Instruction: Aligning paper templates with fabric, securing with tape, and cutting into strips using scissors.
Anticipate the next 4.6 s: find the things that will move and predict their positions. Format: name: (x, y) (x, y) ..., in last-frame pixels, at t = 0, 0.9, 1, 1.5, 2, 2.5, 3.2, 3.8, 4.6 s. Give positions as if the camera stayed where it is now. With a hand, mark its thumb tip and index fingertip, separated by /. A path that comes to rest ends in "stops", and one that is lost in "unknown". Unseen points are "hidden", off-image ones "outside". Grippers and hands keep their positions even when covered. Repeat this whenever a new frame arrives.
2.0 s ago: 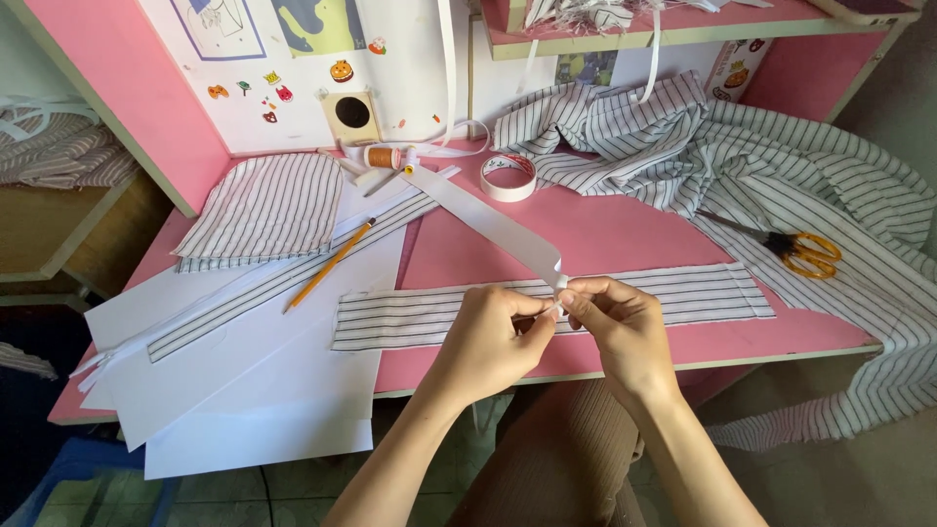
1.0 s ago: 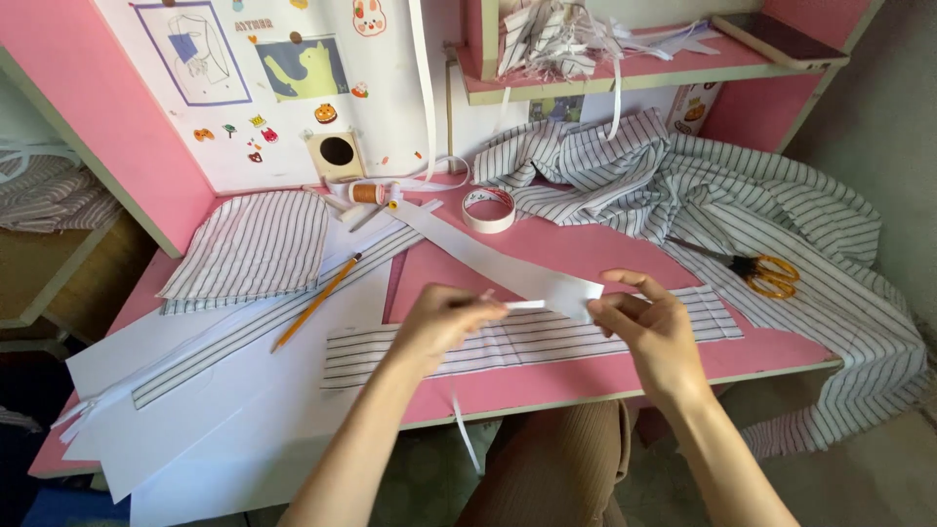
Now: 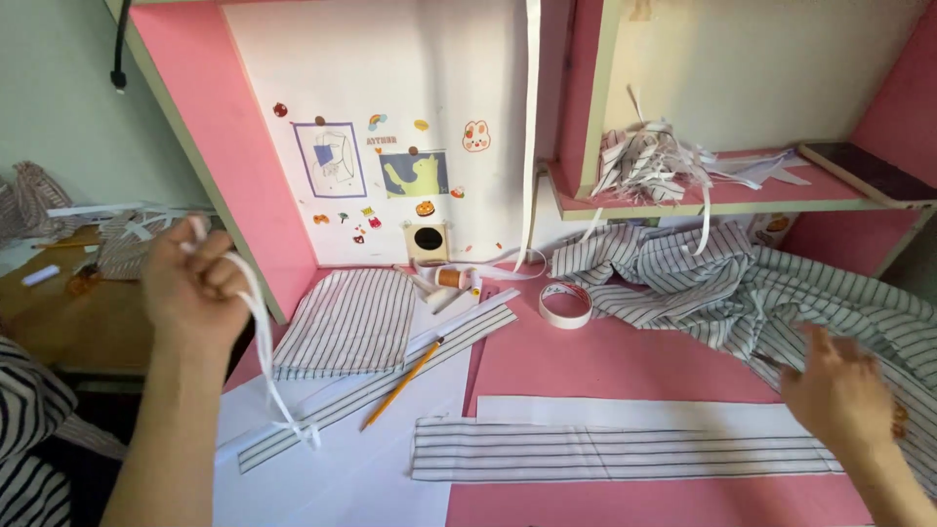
white paper template strip: (641, 414) (641, 414) (641, 414) (641, 414) (641, 414) (641, 414) (641, 414) (650, 421) (620, 449)
thin white tape backing: (262, 329) (576, 211) (614, 171) (623, 125) hidden hidden hidden hidden hidden
left hand: (195, 229)/(186, 233) (466, 232)/(495, 250) (484, 252)/(512, 253) (473, 277)/(487, 275) (455, 263)/(458, 259) (446, 362)/(453, 357) (476, 429)/(492, 423) (486, 438)/(490, 421) (470, 449)/(461, 418)
right hand: (793, 370)/(801, 324) (641, 169)/(640, 199) (679, 119)/(670, 161) (613, 79)/(628, 95) (669, 184)/(676, 186) (774, 421)/(756, 397) (792, 469)/(777, 440) (804, 467)/(797, 436) (811, 454)/(792, 411)

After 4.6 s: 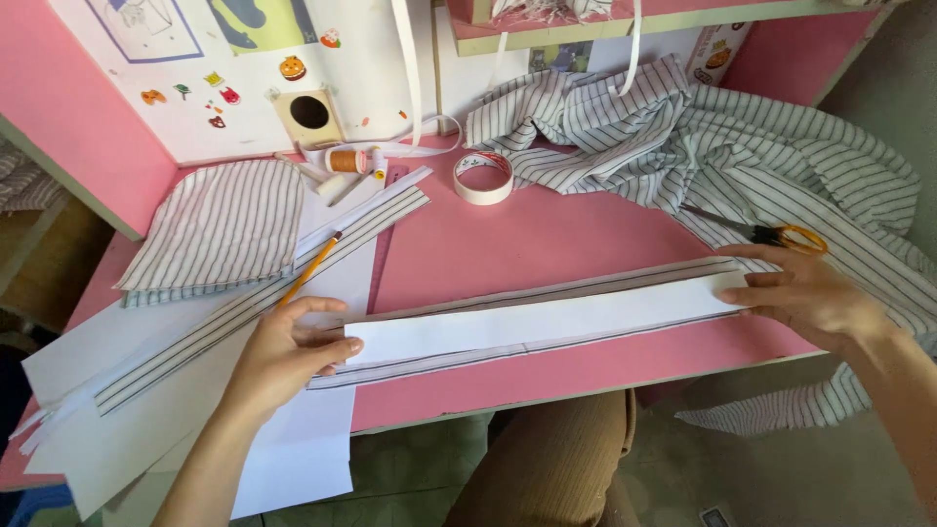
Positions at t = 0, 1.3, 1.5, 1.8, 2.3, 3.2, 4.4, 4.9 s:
left hand: (360, 347)/(350, 315) (361, 368)/(328, 343) (361, 369)/(328, 344) (358, 360)/(326, 336) (341, 353)/(304, 330) (363, 329)/(322, 309) stops
right hand: (731, 296)/(717, 255) (719, 297)/(715, 275) (715, 297)/(713, 276) (722, 289)/(715, 277) (744, 270)/(734, 274) (705, 262)/(724, 276) (698, 259)/(710, 271) (696, 254)/(705, 263)

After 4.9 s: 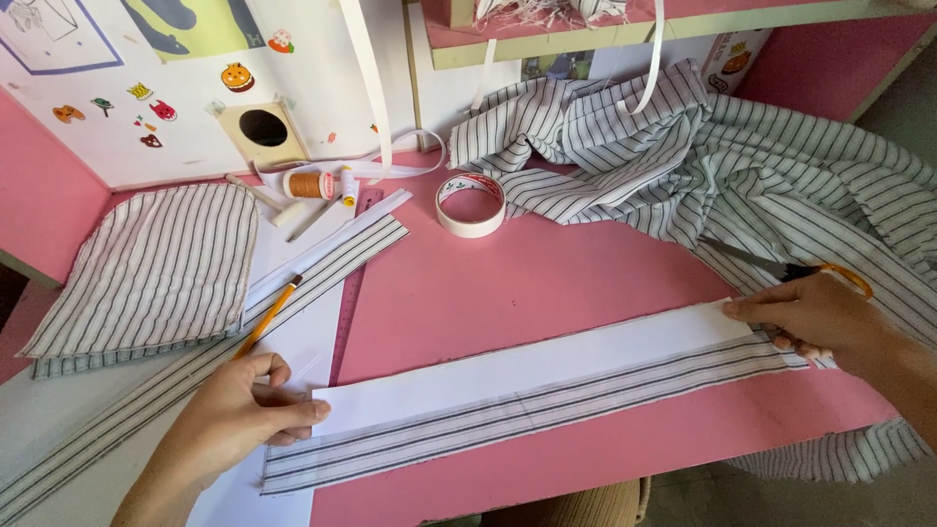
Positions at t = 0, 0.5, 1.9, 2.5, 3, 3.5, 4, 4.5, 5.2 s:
white paper template strip: (534, 365) (541, 363) (544, 364) (538, 361) (527, 367) (522, 363) (527, 369) (524, 382) (529, 375)
left hand: (322, 411)/(272, 394) (323, 414)/(268, 395) (327, 420)/(273, 399) (467, 352)/(458, 325) (594, 409)/(585, 322) (592, 410)/(595, 334) (590, 415)/(594, 339) (588, 420)/(591, 343) (625, 442)/(593, 358)
right hand: (725, 308)/(733, 316) (724, 307)/(734, 314) (724, 309)/(736, 316) (726, 306)/(740, 315) (721, 302)/(732, 315) (712, 302)/(734, 321) (775, 278)/(810, 290) (640, 392)/(678, 307) (667, 365)/(726, 313)

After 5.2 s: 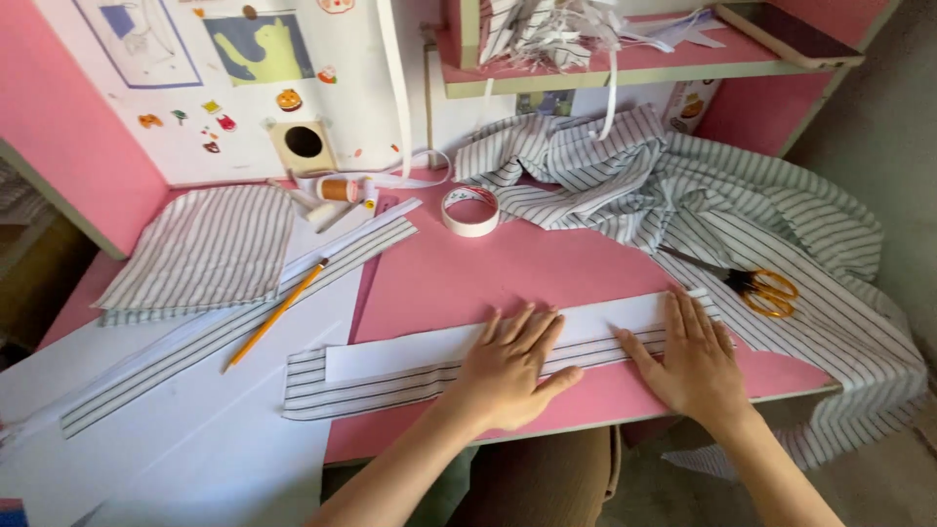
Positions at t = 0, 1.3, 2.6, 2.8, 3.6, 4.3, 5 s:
white paper template strip: (509, 337) (506, 381) (493, 393) (481, 386) (494, 373) (482, 336) (567, 359)
wide striped fabric strip: (505, 366) (507, 418) (491, 428) (472, 426) (508, 402) (535, 373) (546, 416)
left hand: (578, 374)/(559, 321) (588, 401)/(573, 355) (664, 349)/(672, 342) (670, 349)/(687, 323) (514, 332)/(523, 334) (236, 344)/(230, 333) (547, 336)/(545, 282)
right hand: (619, 331)/(670, 297) (723, 378)/(721, 336) (677, 330)/(669, 347) (674, 328)/(668, 339) (677, 297)/(668, 301) (705, 304)/(718, 295) (639, 331)/(621, 262)

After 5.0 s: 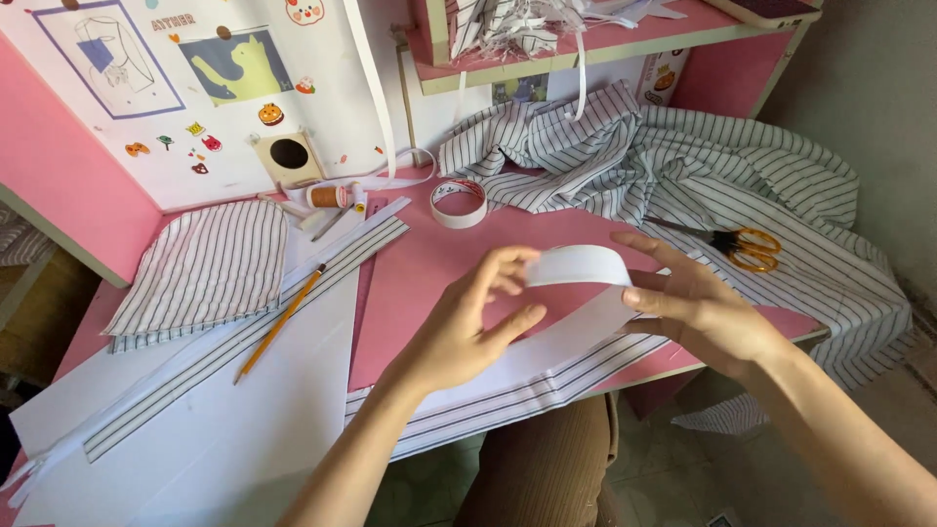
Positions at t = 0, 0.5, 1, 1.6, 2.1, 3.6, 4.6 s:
white paper template strip: (564, 334) (504, 369) (519, 358) (486, 343) (475, 339) (496, 325) (504, 320)
wide striped fabric strip: (549, 388) (534, 396) (508, 399) (497, 374) (492, 368) stops
left hand: (541, 313)/(535, 263) (477, 422)/(452, 338) (420, 384)/(386, 393) (388, 373)/(375, 382) (379, 366)/(368, 359) (334, 363)/(279, 362) (326, 365)/(279, 365)
right hand: (629, 300)/(607, 237) (630, 277)/(595, 266) (649, 255)/(601, 294) (635, 272)/(627, 306) (632, 282)/(628, 291) (653, 287)/(655, 300) (686, 280)/(663, 278)

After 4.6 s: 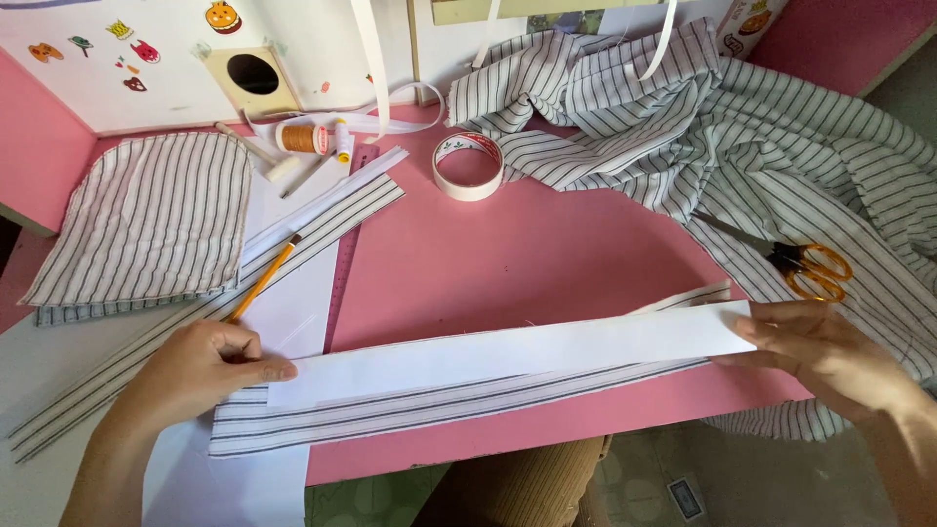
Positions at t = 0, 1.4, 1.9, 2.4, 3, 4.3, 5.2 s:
white paper template strip: (512, 351) (470, 361) (453, 357) (442, 359) (434, 354) (435, 369) (470, 371)
wide striped fabric strip: (483, 398) (475, 405) (452, 403) (444, 397) (444, 397) (444, 397) (469, 400)
left hand: (292, 376)/(231, 381) (493, 382)/(463, 348) (475, 367)/(468, 334) (465, 362)/(476, 333) (464, 358)/(471, 329) (464, 364)/(474, 336) (631, 431)/(582, 332)
right hand: (746, 331)/(714, 317) (678, 328)/(705, 360) (647, 317)/(667, 345) (633, 304)/(635, 316) (623, 296)/(631, 319) (521, 403)/(526, 305) (586, 386)/(579, 324)

